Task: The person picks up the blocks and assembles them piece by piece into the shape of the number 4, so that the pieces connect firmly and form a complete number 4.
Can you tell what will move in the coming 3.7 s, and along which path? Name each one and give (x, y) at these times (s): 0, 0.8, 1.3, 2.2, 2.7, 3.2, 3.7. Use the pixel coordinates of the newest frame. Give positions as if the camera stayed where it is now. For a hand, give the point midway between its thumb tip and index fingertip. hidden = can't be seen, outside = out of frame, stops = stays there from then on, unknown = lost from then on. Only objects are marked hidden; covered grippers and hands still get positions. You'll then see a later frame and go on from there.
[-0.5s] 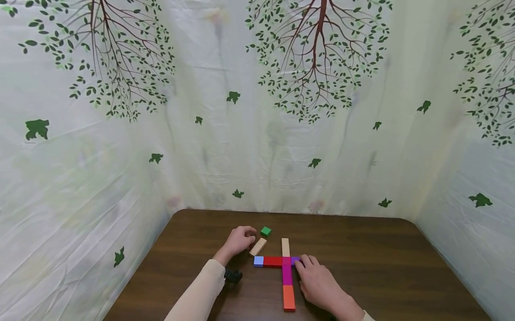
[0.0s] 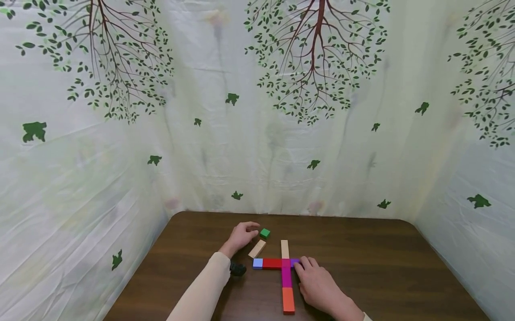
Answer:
left hand: (251, 228) (259, 230) (258, 231) (260, 234) stops

